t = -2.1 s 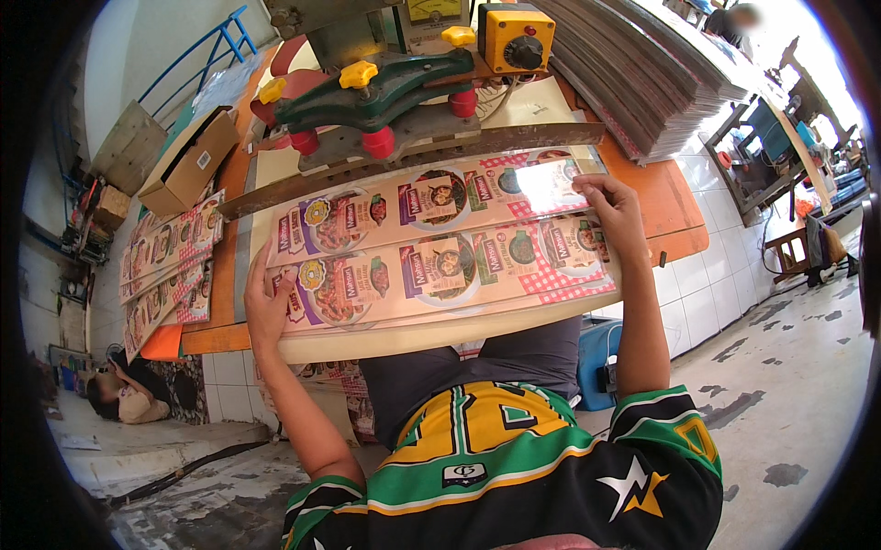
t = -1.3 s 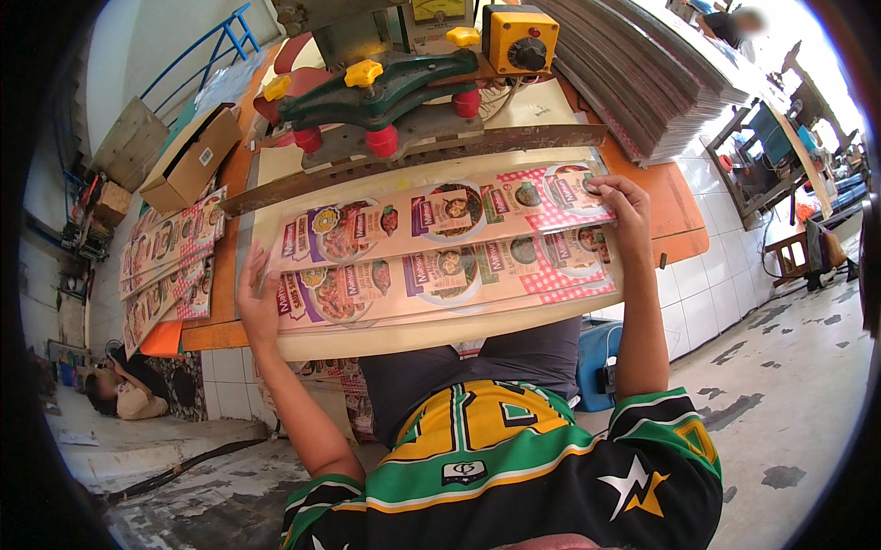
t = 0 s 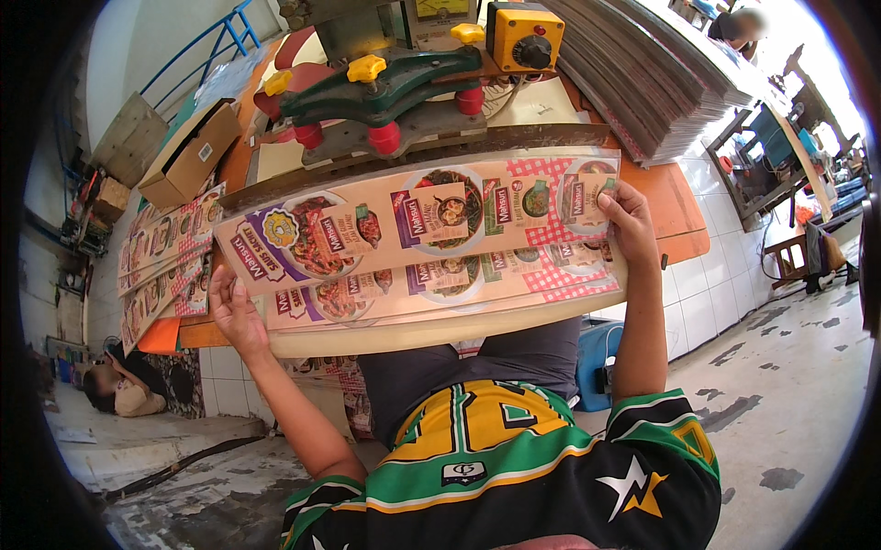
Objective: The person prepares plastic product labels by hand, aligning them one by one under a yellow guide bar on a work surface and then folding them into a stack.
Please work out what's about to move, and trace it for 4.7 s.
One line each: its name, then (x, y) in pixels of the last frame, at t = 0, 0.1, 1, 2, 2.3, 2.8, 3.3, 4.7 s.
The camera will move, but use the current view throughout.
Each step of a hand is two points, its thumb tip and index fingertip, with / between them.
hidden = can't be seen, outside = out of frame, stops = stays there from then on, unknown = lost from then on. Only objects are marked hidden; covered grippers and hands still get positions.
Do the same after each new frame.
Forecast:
long pink printed label in clear plastic: (424, 214) (424, 216) (426, 242) (440, 280) (443, 280) (442, 279) (439, 280) (429, 255)
left hand: (237, 286)/(220, 267) (236, 285)/(220, 267) (239, 282)/(231, 268) (248, 277)/(255, 293) (249, 277)/(257, 294) (250, 276)/(260, 283) (245, 278)/(256, 285) (242, 271)/(254, 279)
right hand: (603, 198)/(593, 189) (603, 199)/(591, 190) (594, 202)/(586, 193) (591, 197)/(596, 214) (595, 193)/(598, 209) (594, 190)/(596, 204) (597, 187)/(593, 193) (582, 198)/(588, 210)

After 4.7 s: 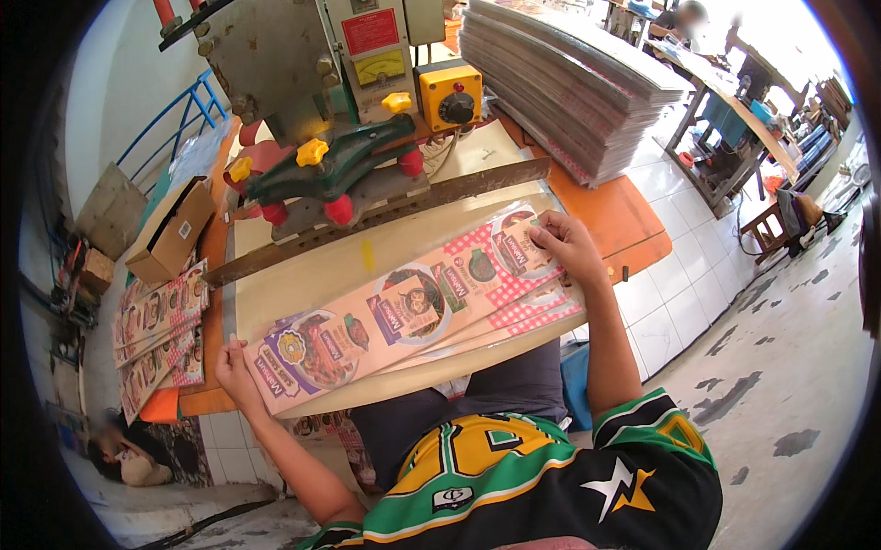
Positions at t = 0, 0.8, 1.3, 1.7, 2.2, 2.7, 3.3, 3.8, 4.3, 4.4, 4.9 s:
left hand: (231, 340)/(243, 347) (227, 347)/(219, 333) (231, 336)/(221, 322) (407, 266)/(403, 251) (521, 208)/(510, 212) (525, 207)/(515, 208) (526, 209)/(516, 213) (523, 207)/(516, 209) (518, 204)/(511, 209) (515, 202)/(508, 207) (507, 196)/(495, 205)

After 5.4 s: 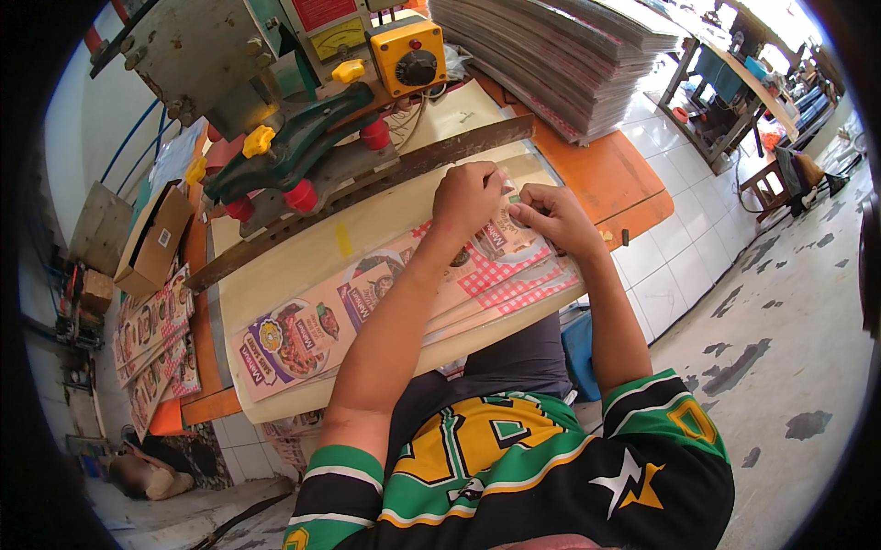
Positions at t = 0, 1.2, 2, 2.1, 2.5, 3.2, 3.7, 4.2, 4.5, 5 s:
long pink printed label in clear plastic: (374, 290) (380, 293) (378, 291) (373, 286) (370, 286) (372, 297) (358, 318) (347, 322) (355, 328) (412, 342)
left hand: (502, 173)/(497, 182) (504, 169)/(497, 182) (475, 160)/(474, 167) (483, 161)/(480, 170) (489, 146)/(485, 170) (480, 210)/(455, 205) (475, 225)/(467, 228) (453, 253)/(455, 252) (346, 271)/(378, 280) (128, 404)/(141, 402)
right hand: (511, 208)/(534, 222) (506, 197)/(525, 216) (504, 198)/(520, 215) (512, 202)/(526, 223) (510, 201)/(523, 221) (529, 207)/(512, 204) (506, 254)/(496, 229) (487, 296)/(478, 263) (482, 314)/(473, 292) (575, 300)/(546, 289)

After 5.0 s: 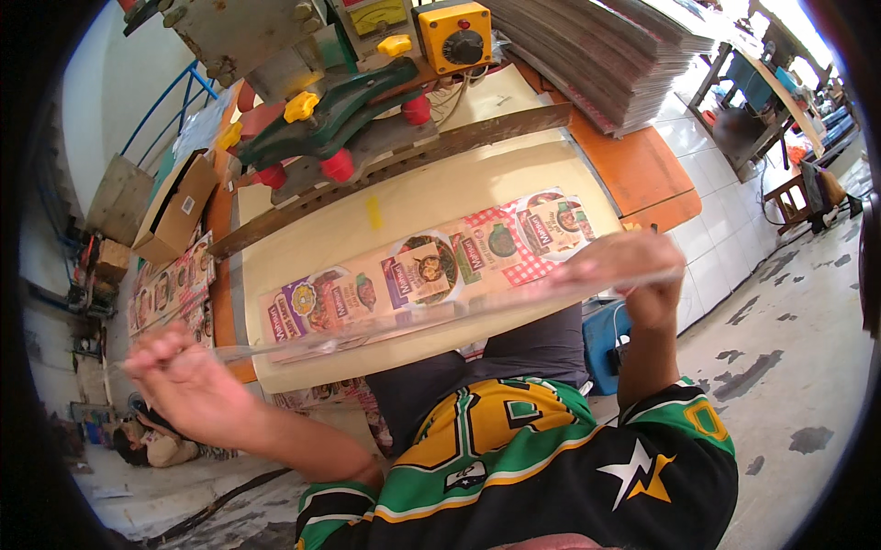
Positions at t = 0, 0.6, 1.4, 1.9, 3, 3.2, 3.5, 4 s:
long pink printed label in clear plastic: (447, 313) (587, 256) (618, 178) (602, 205) (501, 244) (452, 287) (449, 337) (533, 270)
thin clear plastic trim strip: hidden hidden hidden hidden hidden (226, 287) (233, 323) (213, 379)
left hand: (143, 364)/(157, 362) (113, 367)/(118, 360) (247, 269)/(254, 252) (305, 233)/(345, 216) (247, 274)/(262, 276) (189, 303)/(209, 298) (184, 325)/(195, 319) (161, 423)/(162, 410)
right hand: (611, 284)/(583, 271) (734, 180)/(721, 172) (750, 186)/(740, 167) (739, 186)/(728, 170) (724, 195)/(712, 183) (688, 257)/(679, 240) (630, 338)/(613, 309) (738, 240)/(729, 217)

